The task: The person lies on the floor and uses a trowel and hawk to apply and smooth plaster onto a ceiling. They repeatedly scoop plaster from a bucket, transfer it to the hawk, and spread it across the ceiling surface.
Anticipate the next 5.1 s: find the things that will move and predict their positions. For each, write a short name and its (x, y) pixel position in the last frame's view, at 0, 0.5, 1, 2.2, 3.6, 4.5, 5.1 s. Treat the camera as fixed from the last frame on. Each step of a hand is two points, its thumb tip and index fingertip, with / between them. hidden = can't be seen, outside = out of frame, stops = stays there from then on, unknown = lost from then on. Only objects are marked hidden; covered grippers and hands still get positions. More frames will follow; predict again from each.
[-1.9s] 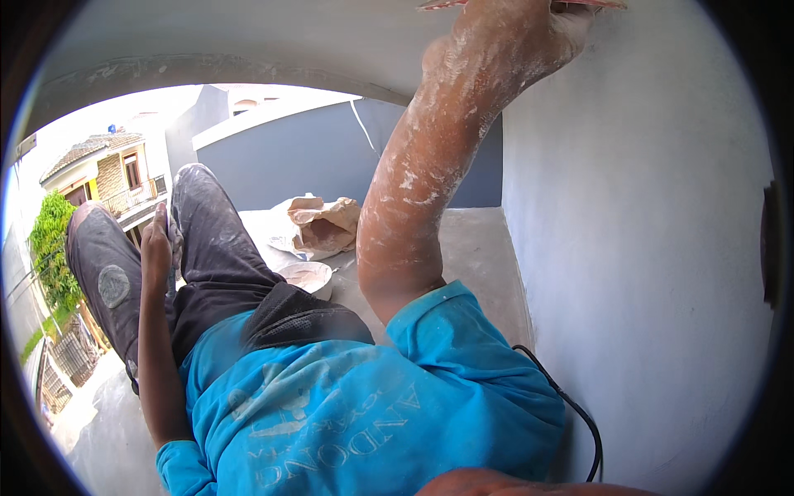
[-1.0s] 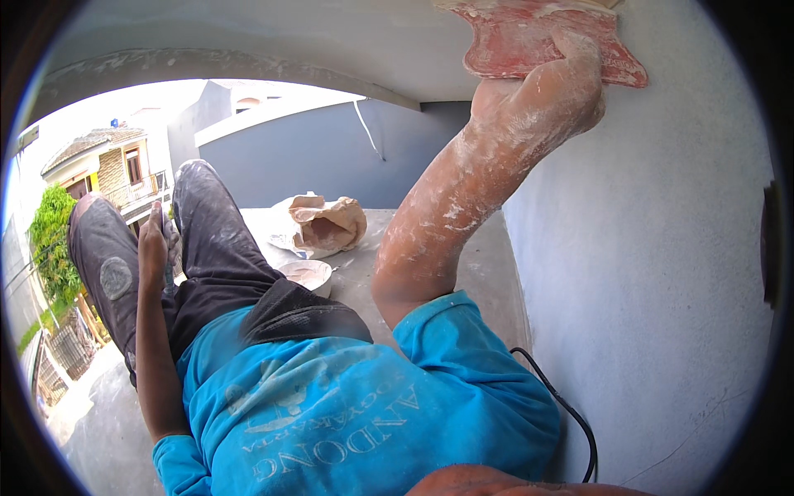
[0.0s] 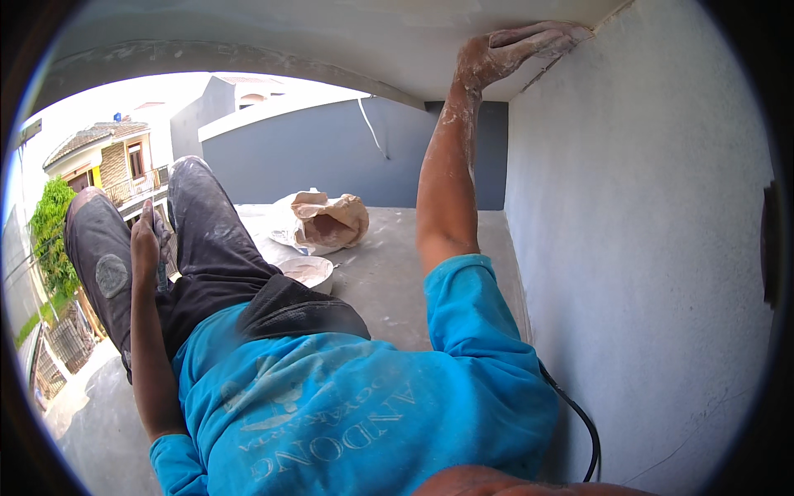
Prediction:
wide red plastic plaster spreader: (540, 43) (498, 81) (533, 38) (546, 33) (436, 51) (366, 46) (357, 55)
narrow metal putty knife: (158, 226) (158, 228) (159, 229) (155, 234) (148, 236) (147, 227) (140, 225)
left hand: (147, 205)/(159, 227) (147, 207)/(159, 228) (148, 203)/(155, 229) (143, 205)/(153, 230) (134, 213)/(146, 232) (138, 207)/(150, 226) (132, 209)/(143, 222)
right hand: (503, 33)/(559, 36) (502, 78)/(515, 70) (539, 26)/(542, 25) (562, 28)/(565, 14) (396, 55)/(430, 38) (338, 50)/(366, 1) (330, 72)/(361, 35)

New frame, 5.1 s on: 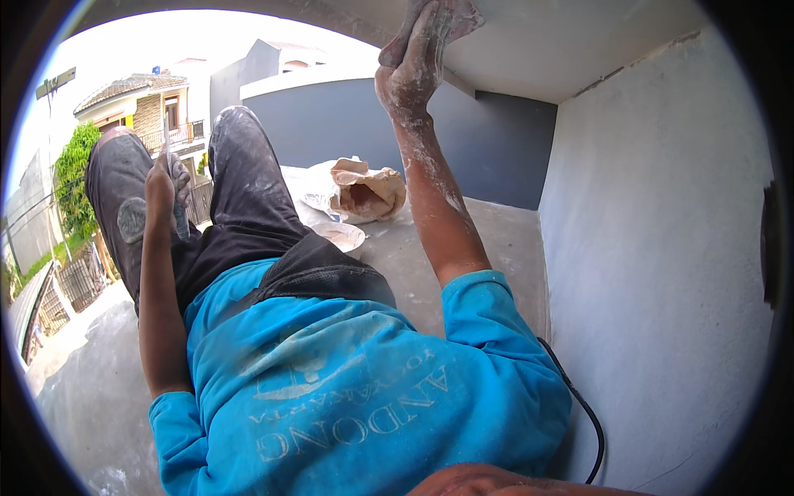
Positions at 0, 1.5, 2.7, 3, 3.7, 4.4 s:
wide red plastic plaster spreader: (437, 25) (418, 24) (414, 98) (414, 93) (403, 98) (360, 122)
narrow metal putty knife: (171, 167) (183, 151) (266, 80) (298, 106) (296, 105) (258, 85)
left hand: (165, 151)/(175, 165) (176, 134)/(188, 166) (243, 80)/(250, 83) (277, 105)/(280, 104) (278, 106)/(280, 111) (249, 97)/(242, 95)
right hand: (405, 37)/(446, 5) (405, 11)/outside (392, 143)/(421, 103) (387, 139)/(420, 102) (390, 138)/(410, 110) (386, 143)/(386, 111)

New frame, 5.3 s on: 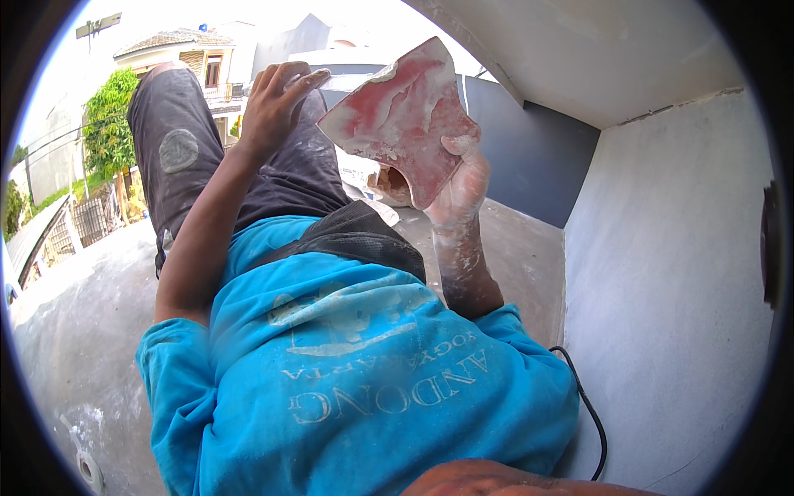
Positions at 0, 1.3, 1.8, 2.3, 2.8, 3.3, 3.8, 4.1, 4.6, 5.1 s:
wide red plastic plaster spreader: (403, 120) (338, 112) (557, 140) (636, 118) (643, 101) (627, 105) (637, 78) (647, 66) (618, 98) (646, 83)
narrow metal putty knife: (301, 93) (313, 73) (274, 105) (287, 110) (283, 113) (282, 114) (280, 117) stops
left hand: (307, 91)/(323, 72) (321, 124)/(321, 93) (273, 86)/(280, 113) (285, 91)/(292, 118) (279, 94)/(286, 119) (275, 99)/(286, 117) (272, 101)/(285, 120) (273, 101)/(285, 119) (265, 101)/(278, 114) (268, 101)/(279, 119)
right hand: (453, 139)/(437, 103) (374, 117)/(352, 98) (520, 155)/(542, 148) (615, 103)/(645, 119) (615, 78)/(642, 92) (642, 103)/(647, 100) (671, 85)/(670, 92) (689, 80)/(690, 88) (643, 106)/(636, 108) (680, 90)/(674, 90)

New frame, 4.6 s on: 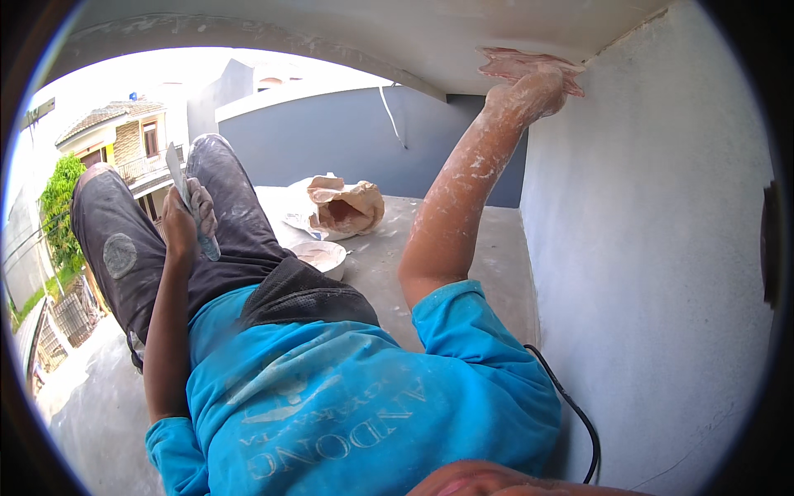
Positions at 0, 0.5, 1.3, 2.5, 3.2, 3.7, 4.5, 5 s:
wide red plastic plaster spreader: (531, 68) (555, 44) (636, 26) (314, 170) (338, 185) hidden hidden hidden
narrow metal putty knife: (189, 198) (193, 196) (185, 199) (271, 181) (311, 200) (316, 232) (359, 172) (350, 196)
white plaster bowl: (316, 260) (316, 260) (316, 260) (316, 260) (316, 260) (316, 260) (337, 211) (320, 203)
left hand: (180, 182)/(195, 192) (183, 181)/(197, 197) (177, 182)/(190, 197) (284, 148)/(290, 158) (301, 157)/(307, 166) (270, 165)/(271, 166) (305, 191)/(303, 217) (291, 184)/(285, 207)
right hand: (560, 68)/(554, 73) (595, 38)/(591, 40) (506, 47)/(552, 27) (317, 157)/(312, 148) (322, 194)/(308, 193) (329, 249)/(331, 246) (357, 194)/(360, 190) (363, 200)/(367, 190)

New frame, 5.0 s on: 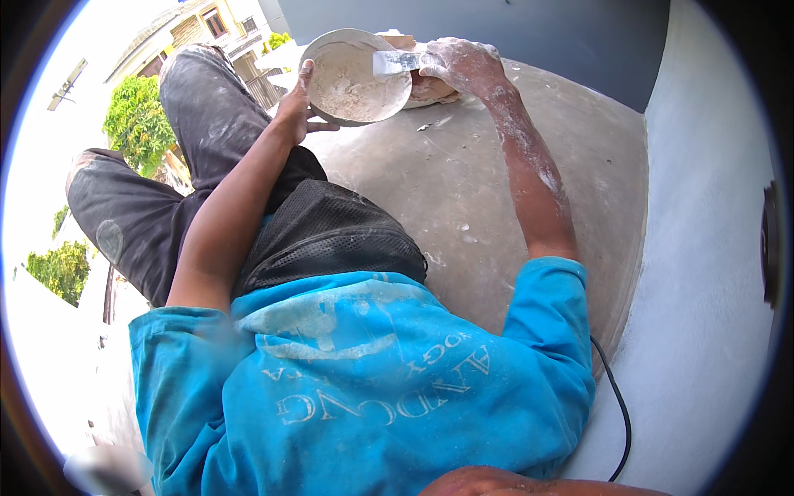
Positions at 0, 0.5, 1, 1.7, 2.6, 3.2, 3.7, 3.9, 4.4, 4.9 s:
wide red plastic plaster spreader: hidden (284, 65) (278, 73) (272, 75) (279, 71) (308, 93) (323, 104) (328, 99) (327, 87) (335, 58)
narrow metal putty knife: (407, 61) (369, 81) (354, 99) (377, 91) (364, 109) (408, 64) (412, 68) (415, 68) (429, 70) (332, 61)
white plaster bowl: (355, 78) (350, 76) (344, 87) (342, 81) (348, 76) (372, 103) (388, 125) (394, 130) (398, 140) (398, 140)
left hand: (310, 59)/(320, 82) (308, 58)/(321, 81) (311, 64)/(321, 88) (304, 63)/(314, 90) (312, 59)/(318, 91) (325, 86)/(332, 112) (346, 103)/(342, 123) (336, 100)/(330, 115) (316, 97)/(320, 93) (347, 53)/(350, 72)
right hand: (425, 67)/(434, 52) (393, 78)/(389, 72) (366, 101)/(370, 102) (400, 88)/(402, 82) (383, 110)/(398, 119) (415, 90)/(432, 80) (431, 102)/(432, 96) (436, 103)/(434, 96) (441, 108)/(446, 103) (346, 91)/(363, 66)

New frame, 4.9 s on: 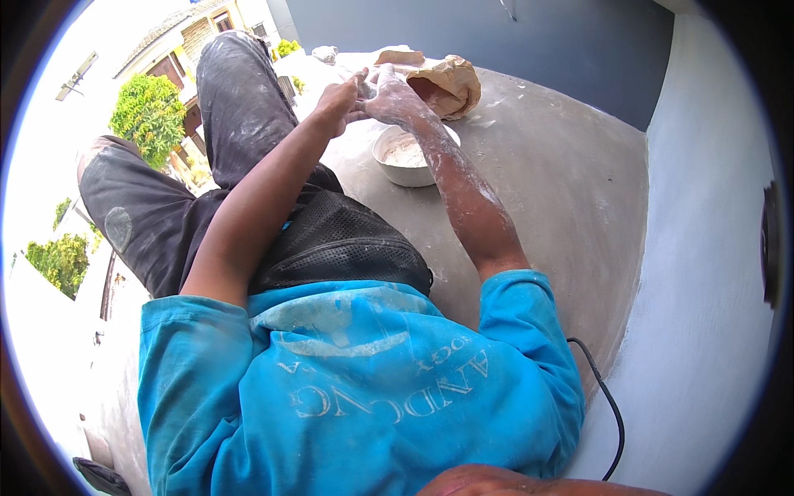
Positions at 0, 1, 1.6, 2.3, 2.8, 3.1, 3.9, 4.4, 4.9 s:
wide red plastic plaster spreader: (354, 72) (429, 50) (376, 27) (377, 28) (388, 51) (340, 46) (391, 23) (491, 37) outside
narrow metal putty knife: (351, 74) (336, 40) outside (306, 32) (295, 54) (242, 54) (279, 74) (255, 54) (233, 80)
left hand: (366, 68)/(367, 87) (349, 39)/(353, 52) (336, 23)/(329, 1) (300, 54)/(299, 31) (295, 67)/(292, 54) (239, 54)/(257, 70) (278, 28)/(297, 69) (263, 7)/(264, 45) (231, 45)/(239, 76)
right hand: (363, 105)/(380, 81) (446, 56)/(450, 62) (411, 29)/(397, 21) (416, 37)/(403, 31) (416, 54)/(403, 50) (372, 54)/(349, 46) (426, 30)/(416, 22) (512, 45)/(508, 37) outside

